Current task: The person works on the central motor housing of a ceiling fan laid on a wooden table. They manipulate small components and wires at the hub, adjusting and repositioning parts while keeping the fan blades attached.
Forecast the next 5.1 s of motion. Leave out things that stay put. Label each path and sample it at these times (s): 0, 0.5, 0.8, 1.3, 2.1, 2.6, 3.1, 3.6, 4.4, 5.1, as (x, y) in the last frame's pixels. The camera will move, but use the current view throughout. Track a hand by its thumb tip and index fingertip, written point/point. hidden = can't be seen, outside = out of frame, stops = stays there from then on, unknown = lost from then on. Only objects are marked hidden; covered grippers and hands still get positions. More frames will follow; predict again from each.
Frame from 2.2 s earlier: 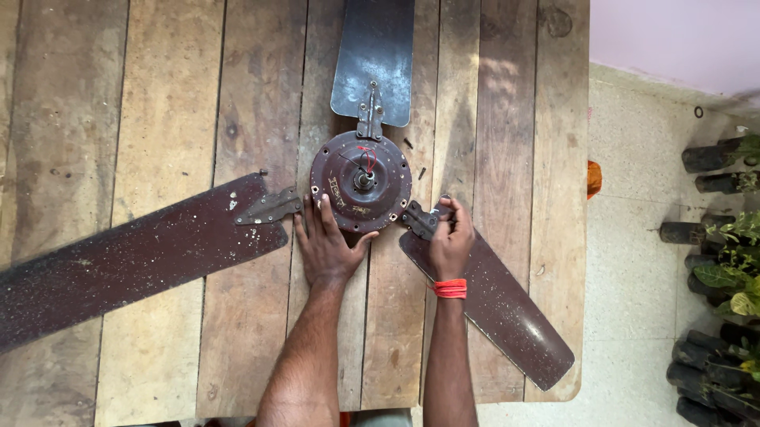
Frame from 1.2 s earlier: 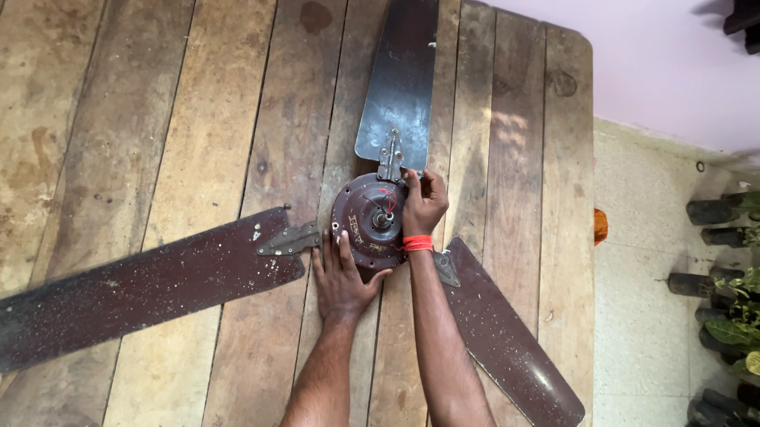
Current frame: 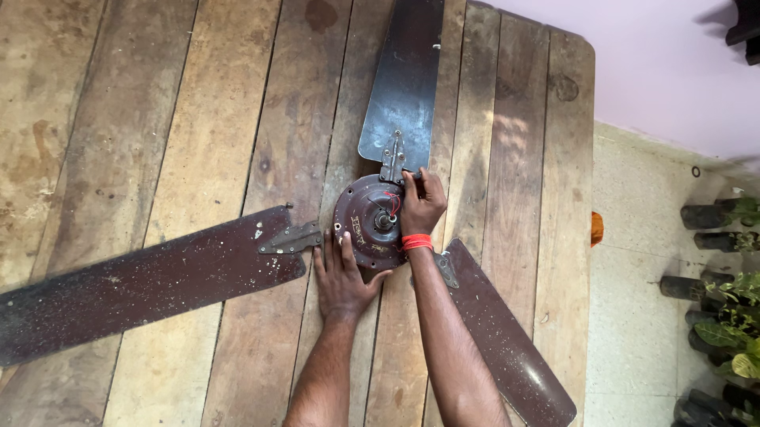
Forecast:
left hand: (391, 274)/(345, 232) (391, 273)/(345, 232) (391, 273)/(345, 232) (391, 273)/(346, 230) (391, 273)/(345, 232) (392, 272)/(347, 230) (393, 274)/(347, 231) (395, 273)/(350, 232) (368, 188)/(350, 184) (376, 193)/(353, 182)

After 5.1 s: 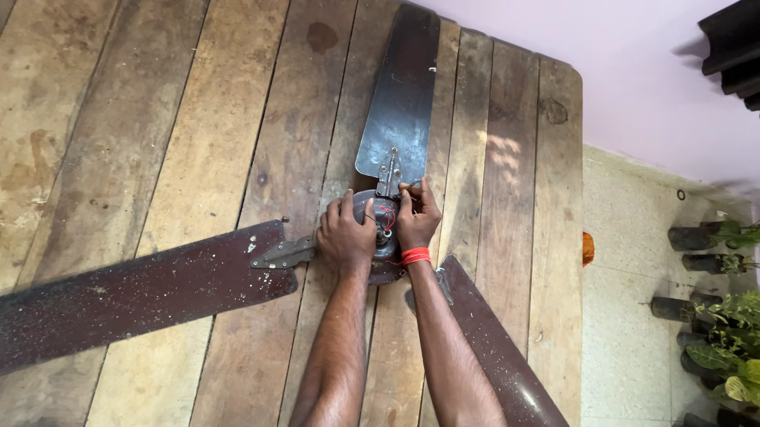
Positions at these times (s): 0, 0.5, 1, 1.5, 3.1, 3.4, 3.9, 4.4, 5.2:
left hand: (371, 202)/(348, 192) (378, 205)/(362, 189) (374, 203)/(362, 192) (371, 203)/(363, 191) (376, 206)/(366, 197) stops

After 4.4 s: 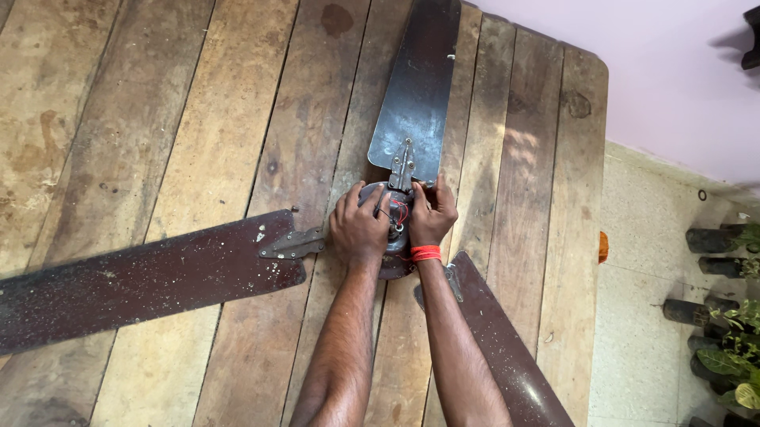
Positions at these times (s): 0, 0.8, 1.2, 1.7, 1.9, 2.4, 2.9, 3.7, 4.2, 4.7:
right hand: (418, 186)/(437, 169) (421, 186)/(434, 170) (418, 185)/(429, 174) (419, 185)/(430, 170) (419, 184)/(435, 172) (421, 188)/(429, 172) (417, 184)/(423, 182) (411, 187)/(418, 176) stops

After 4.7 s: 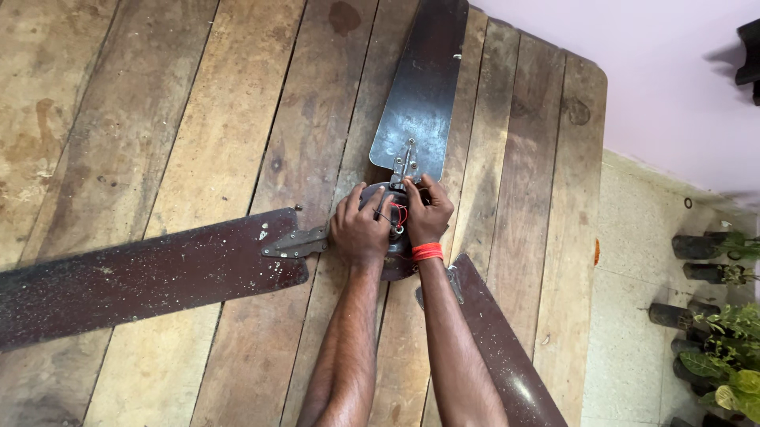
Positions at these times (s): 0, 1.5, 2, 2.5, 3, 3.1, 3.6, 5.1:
right hand: (408, 181)/(418, 171) (408, 186)/(419, 173) (406, 186)/(416, 177) (408, 186)/(414, 176) (407, 186)/(412, 177) (405, 186)/(409, 176) (409, 189)/(413, 180) (422, 189)/(451, 172)

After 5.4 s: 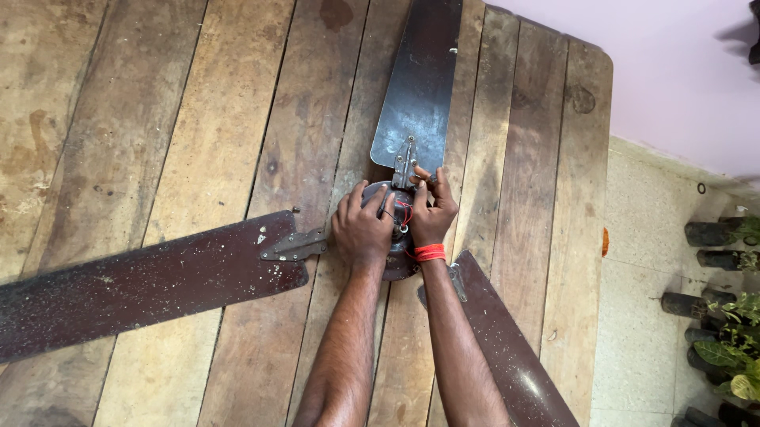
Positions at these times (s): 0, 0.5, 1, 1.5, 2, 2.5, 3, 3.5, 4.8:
small dark screw: hidden (413, 180) (419, 130) stops
right hand: (423, 183)/(438, 163) (425, 183)/(440, 165) (402, 185)/(409, 177) (402, 180)/(402, 180) (396, 182)/(400, 179) (425, 184)/(429, 174) (425, 190)/(420, 182) (414, 188)/(410, 178) (411, 196)/(408, 189)

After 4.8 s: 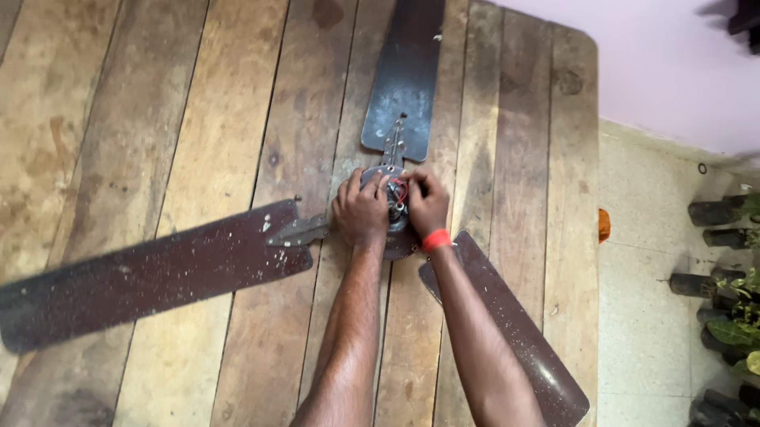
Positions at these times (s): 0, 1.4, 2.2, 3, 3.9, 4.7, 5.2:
small metal screwdriver: hidden hidden hidden hidden hidden (418, 190) (453, 228)
left hand: (385, 181)/(378, 174) (385, 177)/(378, 171) (385, 278)/(363, 233) (387, 278)/(360, 231) (387, 282)/(361, 236) (389, 284)/(362, 236) (388, 284)/(369, 238)
right hand: (412, 182)/(409, 176) (396, 211)/(400, 209) (399, 207)/(404, 195) (428, 232)/(431, 211) (402, 223)/(418, 204) (416, 192)/(429, 180) (446, 222)/(441, 214)

